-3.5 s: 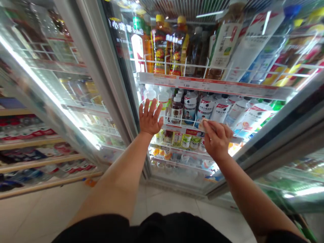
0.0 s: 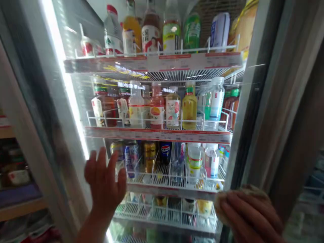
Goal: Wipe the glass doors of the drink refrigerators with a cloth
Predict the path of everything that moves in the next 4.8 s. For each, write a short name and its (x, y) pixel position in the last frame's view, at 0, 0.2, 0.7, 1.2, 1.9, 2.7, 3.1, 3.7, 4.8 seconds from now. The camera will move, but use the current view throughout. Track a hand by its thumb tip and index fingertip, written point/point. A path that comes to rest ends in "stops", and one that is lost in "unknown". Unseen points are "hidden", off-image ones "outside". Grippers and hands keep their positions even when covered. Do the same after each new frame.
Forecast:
crumpled beige cloth: hidden (202, 186) (121, 152) (114, 167) (95, 119) (100, 128) (98, 128) (89, 128) (79, 108)
left hand: (124, 168)/(117, 155) (99, 156)/(82, 141) (104, 172)/(82, 171) (101, 176)/(108, 176) (108, 145)/(105, 132) (114, 158)/(109, 144) (114, 157)/(107, 142) (112, 160)/(102, 141) (111, 146)/(102, 124)

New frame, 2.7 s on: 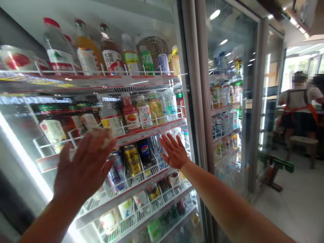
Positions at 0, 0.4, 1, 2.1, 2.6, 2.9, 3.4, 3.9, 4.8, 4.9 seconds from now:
crumpled beige cloth: (99, 138) (98, 139) (87, 142) (75, 126) (95, 121) (94, 117) (82, 135) (110, 175) (68, 183) (41, 183)
left hand: (118, 161)/(118, 145) (117, 160)/(117, 144) (116, 164)/(110, 145) (112, 152)/(105, 133) (125, 147)/(119, 128) (123, 141)/(121, 124) (119, 155)/(112, 139) (108, 186)/(110, 171) (99, 195)/(93, 182) (95, 190)/(82, 177)

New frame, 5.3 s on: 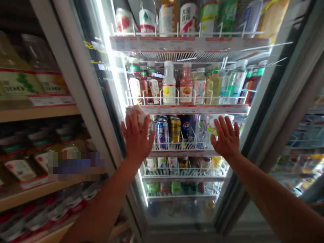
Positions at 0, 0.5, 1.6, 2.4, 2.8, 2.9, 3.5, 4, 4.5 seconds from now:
crumpled beige cloth: (136, 115) (157, 129) (163, 125) (174, 123) (174, 124) (168, 116) (145, 138) (168, 152) (178, 135)
left hand: (156, 135)/(153, 120) (159, 140)/(161, 127) (164, 137)/(169, 125) (170, 134)/(176, 122) (172, 136)/(177, 122) (171, 135)/(178, 123) (158, 153)/(161, 144) (167, 160)/(172, 152) (178, 148)/(186, 139)

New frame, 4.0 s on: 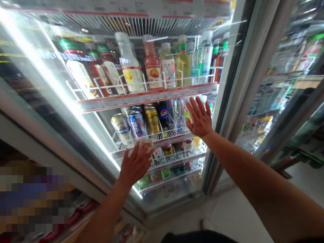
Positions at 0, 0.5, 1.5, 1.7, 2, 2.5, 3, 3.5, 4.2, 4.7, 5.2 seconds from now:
crumpled beige cloth: (145, 147) (150, 126) (166, 102) (168, 103) (177, 90) (204, 91) (198, 142) (210, 156) (264, 124) (272, 143) outside
framed glass refrigerator door: (149, 105) (149, 105) (149, 105) (149, 105) (149, 105) (149, 105) (149, 105) (149, 105) (185, 109) (200, 115) hidden
left hand: (146, 155)/(148, 146) (154, 140)/(160, 129) (156, 117)/(161, 105) (157, 118)/(159, 110) (162, 120)/(161, 107) (163, 114)/(164, 94) (161, 113)/(164, 94) (234, 112)/(229, 102) (246, 113)/(241, 118) outside unknown
right hand: (186, 118)/(188, 103) (187, 118)/(186, 103) (169, 132)/(154, 125) (166, 130)/(152, 124) (172, 111)/(161, 107) (202, 100)/(194, 98) (194, 147)/(190, 146) (202, 166)/(200, 166) (265, 130)/(264, 125) (275, 148)/(270, 139) outside

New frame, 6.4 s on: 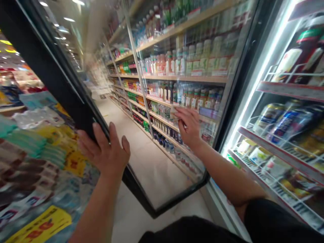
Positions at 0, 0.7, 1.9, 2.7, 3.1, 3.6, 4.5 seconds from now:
crumpled beige cloth: (181, 112) (188, 104) (182, 101) (185, 101) (187, 104) (188, 106) (166, 103)
framed glass refrigerator door: (154, 101) (161, 97) (158, 109) stops
left hand: (126, 140)/(111, 125) (143, 127)/(133, 116) (142, 127)/(133, 116) (143, 129)/(133, 117) (146, 127)/(131, 117) (147, 127)/(135, 122) (146, 127)/(133, 115)
right hand: (181, 120)/(173, 115) (182, 115)/(177, 106) (182, 107)/(174, 100) (187, 105)/(179, 98) (188, 111)/(180, 104) (187, 119)/(181, 110) (168, 106)/(157, 98)

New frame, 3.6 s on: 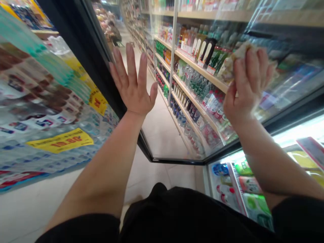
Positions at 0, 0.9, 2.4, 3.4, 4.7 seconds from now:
crumpled beige cloth: (246, 62) (205, 36) (308, 8) (257, 26) (208, 49)
left hand: (158, 83)/(144, 71) (156, 83)/(140, 54) (156, 83)/(138, 57) (157, 81)/(138, 58) (169, 78)/(158, 43)
right hand: (227, 91)/(227, 69) (207, 46)/(190, 18) (284, 44)/outside (251, 48)/outside (211, 65)/(197, 36)

